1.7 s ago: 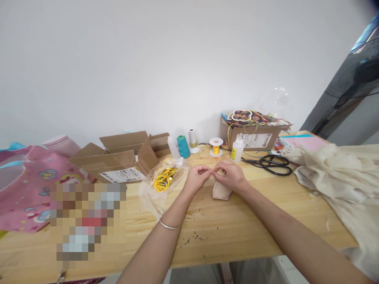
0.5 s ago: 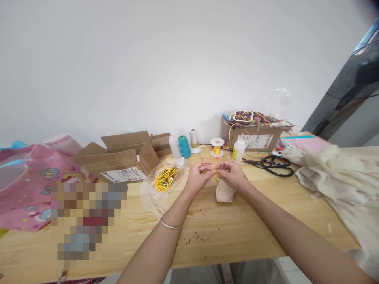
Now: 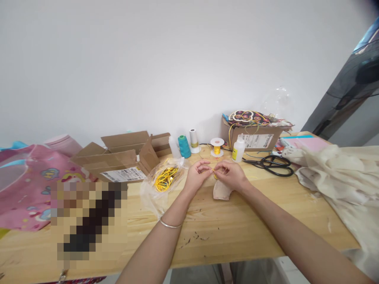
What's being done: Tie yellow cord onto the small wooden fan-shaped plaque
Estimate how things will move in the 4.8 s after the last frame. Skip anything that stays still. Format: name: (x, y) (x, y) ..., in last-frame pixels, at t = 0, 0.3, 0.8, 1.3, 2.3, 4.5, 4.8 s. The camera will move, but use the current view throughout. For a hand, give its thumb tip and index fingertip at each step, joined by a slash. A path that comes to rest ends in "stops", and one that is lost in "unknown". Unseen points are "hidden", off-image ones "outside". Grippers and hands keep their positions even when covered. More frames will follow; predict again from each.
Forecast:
left hand: (213, 170)/(210, 163) (213, 170)/(211, 163) (214, 172)/(212, 163) (209, 169)/(207, 162) (214, 172)/(214, 170) unknown
right hand: (215, 171)/(214, 170) (216, 171)/(214, 170) (216, 173)/(216, 174) (240, 156)/(241, 167) (216, 170)/(214, 174) (221, 163)/(219, 165) (221, 161)/(219, 165)

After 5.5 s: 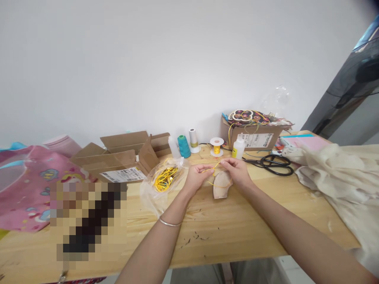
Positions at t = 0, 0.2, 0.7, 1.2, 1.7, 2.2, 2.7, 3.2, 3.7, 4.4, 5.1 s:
right hand: (221, 162)/(220, 164) (223, 162)/(222, 164) (222, 163)/(220, 164) (222, 162)/(222, 164) (238, 152)/(236, 148) (215, 169)/(214, 172) (215, 169)/(215, 174) (216, 167)/(216, 172) (218, 165)/(217, 171) (217, 170)/(210, 165) (216, 171)/(212, 166)

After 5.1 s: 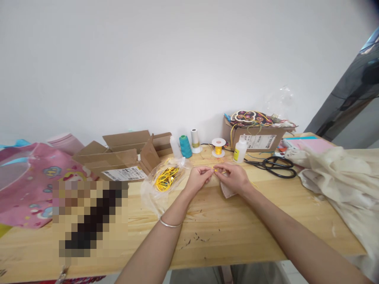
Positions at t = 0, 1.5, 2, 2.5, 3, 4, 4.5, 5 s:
left hand: (214, 170)/(215, 173) (213, 171)/(212, 168) stops
right hand: (217, 172)/(214, 167) (216, 171)/(215, 171) (216, 171)/(215, 171) (216, 171)/(215, 171) (218, 170)/(216, 171) (243, 157)/(241, 159) (213, 176)/(212, 167) (216, 171)/(217, 178)

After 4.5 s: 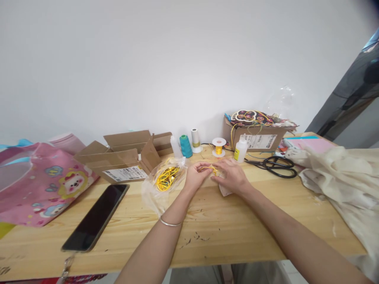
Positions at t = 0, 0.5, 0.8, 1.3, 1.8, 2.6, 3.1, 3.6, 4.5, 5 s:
right hand: (213, 175)/(213, 166) (217, 170)/(217, 177) (217, 170)/(219, 177) (218, 169)/(215, 170) (222, 164)/(219, 164) (217, 170)/(212, 171) (220, 168)/(215, 170) stops

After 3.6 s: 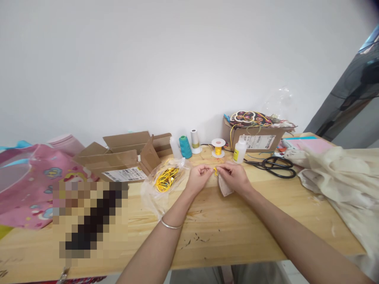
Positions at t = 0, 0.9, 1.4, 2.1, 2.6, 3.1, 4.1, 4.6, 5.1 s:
right hand: (218, 168)/(215, 168) (220, 167)/(217, 168) (220, 168)/(216, 169) (220, 167)/(217, 168) (220, 167)/(217, 168) (220, 167)/(217, 169) (215, 172)/(217, 177) (217, 169)/(215, 170) (217, 170)/(216, 173)

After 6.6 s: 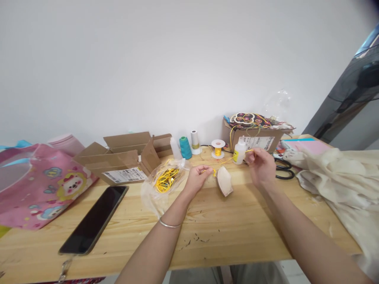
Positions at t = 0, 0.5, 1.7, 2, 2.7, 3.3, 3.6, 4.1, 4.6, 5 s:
yellow cord: (219, 166) (215, 174) stops
right hand: (257, 150)/(251, 153) (217, 171)/(215, 172) (220, 166)/(219, 173) (222, 167)/(216, 172) (216, 173)/(212, 170) (216, 173)/(214, 171) stops

